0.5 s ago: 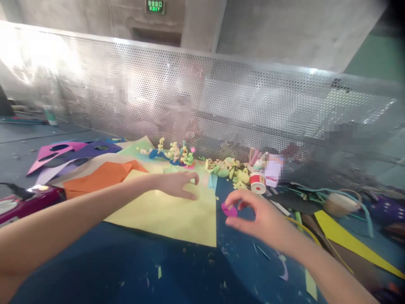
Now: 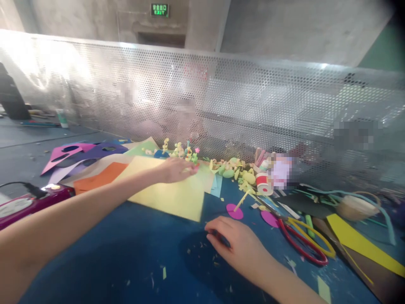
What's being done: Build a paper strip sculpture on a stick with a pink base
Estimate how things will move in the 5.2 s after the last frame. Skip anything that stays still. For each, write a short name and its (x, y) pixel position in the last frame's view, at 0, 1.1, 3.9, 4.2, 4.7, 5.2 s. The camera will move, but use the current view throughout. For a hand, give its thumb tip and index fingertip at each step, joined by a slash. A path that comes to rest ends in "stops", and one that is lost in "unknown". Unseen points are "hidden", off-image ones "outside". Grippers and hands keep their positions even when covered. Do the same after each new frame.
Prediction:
light green paper sheet: hidden (198, 178) (185, 213) (172, 211) (164, 209) (176, 198)
pale yellow paper sheet: (170, 193) (118, 171) (114, 173) stops
left hand: (195, 172)/(193, 171) (187, 175)/(195, 172) (211, 173)/(217, 172) (228, 184)/(237, 184) (205, 177)/(211, 170) (192, 230)/(194, 229)
right hand: (212, 236)/(206, 234) (206, 202)/(194, 192) (245, 257)/(223, 242) (241, 239)/(224, 229) (220, 229)/(209, 224) (221, 225)/(215, 226)

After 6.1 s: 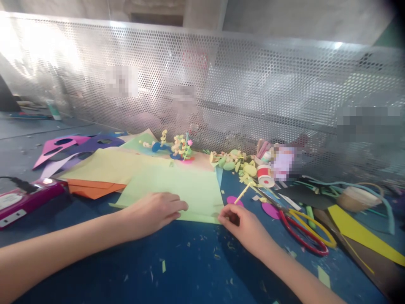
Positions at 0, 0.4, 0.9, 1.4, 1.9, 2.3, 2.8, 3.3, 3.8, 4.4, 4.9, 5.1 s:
light green paper sheet: (177, 193) (177, 192) (177, 192) (176, 192) (175, 195) (179, 197) (178, 197) (179, 199) (179, 198) (176, 198) (175, 200) (175, 201)
left hand: (180, 212)/(187, 213) (177, 213)/(196, 217) (173, 215)/(197, 224) (173, 215)/(196, 224) (176, 221)/(199, 227) (178, 229)/(187, 231) (172, 230)/(182, 232) (155, 227)/(163, 227) (150, 226)/(160, 228) (141, 220)/(145, 218) (147, 226)/(150, 227) (149, 225)/(156, 219)
right hand: (221, 217)/(222, 220) (222, 218)/(222, 217) (224, 224)/(200, 222) (235, 230)/(222, 231) (223, 226)/(214, 225) (214, 240)/(197, 231) (210, 241)/(192, 231) (210, 240)/(192, 232) (185, 241)/(166, 231) (187, 239)/(170, 227) (185, 225)/(189, 232) (185, 225)/(190, 232)

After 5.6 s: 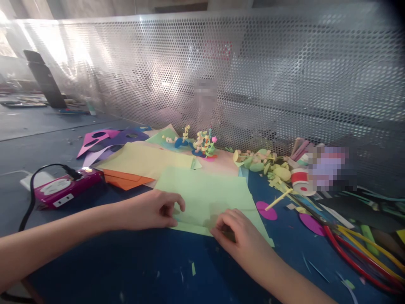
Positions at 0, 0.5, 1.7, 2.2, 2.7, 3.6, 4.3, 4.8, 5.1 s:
light green paper sheet: (204, 200) (204, 200) (203, 202) (203, 202) (203, 203) (203, 205) (202, 205) (219, 161) (238, 192)
left hand: (176, 223)/(183, 214) (172, 222)/(194, 227) (153, 223)/(164, 228) (143, 220)/(154, 225) (141, 218)/(149, 224) (176, 220)/(185, 227) unknown
right hand: (215, 229)/(222, 237) (216, 230)/(218, 230) (250, 249)/(231, 245) (251, 250)/(231, 246) (263, 251)/(242, 248) (259, 246)/(243, 235) (255, 250)/(244, 239) (331, 208)/(313, 199) (308, 213)/(295, 216)

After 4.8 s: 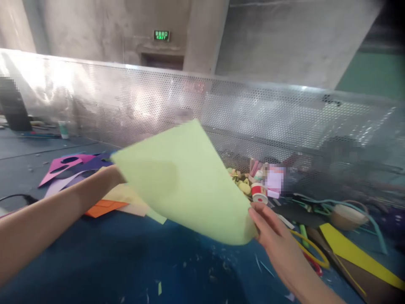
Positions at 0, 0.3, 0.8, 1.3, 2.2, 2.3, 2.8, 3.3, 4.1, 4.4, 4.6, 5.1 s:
light green paper sheet: (184, 182) (200, 205) (202, 219) (199, 222) (199, 212) (196, 208) (193, 195) (181, 178) (182, 180) (179, 175) stops
red and yellow scissors: (307, 247) (307, 247) (307, 247) (307, 247) (307, 247) (307, 247) (307, 247) (307, 247) (302, 227) (295, 206) (290, 191) (307, 188)
left hand: (158, 149)/(170, 160) (165, 152)/(185, 171) (183, 184)/(190, 189) (183, 196)/(190, 199) (179, 190)/(183, 190) (177, 188)/(182, 187) (174, 181)/(177, 181) (167, 174)/(168, 173) (168, 174)/(170, 174) (164, 172)/(166, 170) stops
right hand: (251, 209)/(248, 205) (243, 216)/(240, 221) (246, 198)/(224, 207) (240, 186)/(241, 194) (231, 199)/(231, 206) (230, 199)/(229, 206) (231, 200)/(231, 201) (274, 206)/(277, 211) (290, 228)/(303, 232) unknown

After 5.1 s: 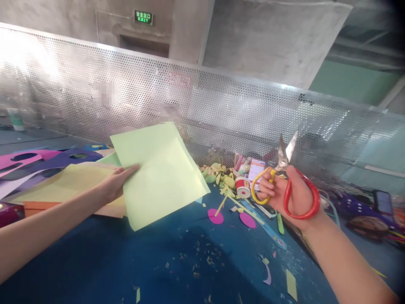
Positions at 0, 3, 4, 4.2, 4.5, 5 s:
light green paper sheet: (158, 173) (153, 219) (146, 186) (145, 181) (162, 149) (179, 177)
red and yellow scissors: (285, 181) (361, 179) (253, 217) (241, 221) (234, 225) (227, 216)
left hand: (143, 169)/(146, 167) (261, 287)/(257, 292) unknown
right hand: (290, 164)/(269, 182) (382, 160)/(324, 171) (228, 194)/(223, 207) (219, 197)/(217, 211) (214, 197)/(214, 214) (209, 205)/(214, 205)

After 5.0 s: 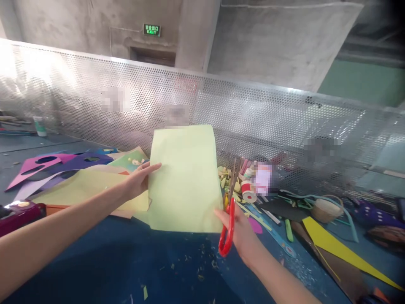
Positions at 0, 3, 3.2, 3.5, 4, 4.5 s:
light green paper sheet: (185, 179) (162, 167) stops
red and yellow scissors: (229, 215) hidden (224, 226) stops
left hand: (162, 165)/(165, 165) (145, 161)/(149, 158) stops

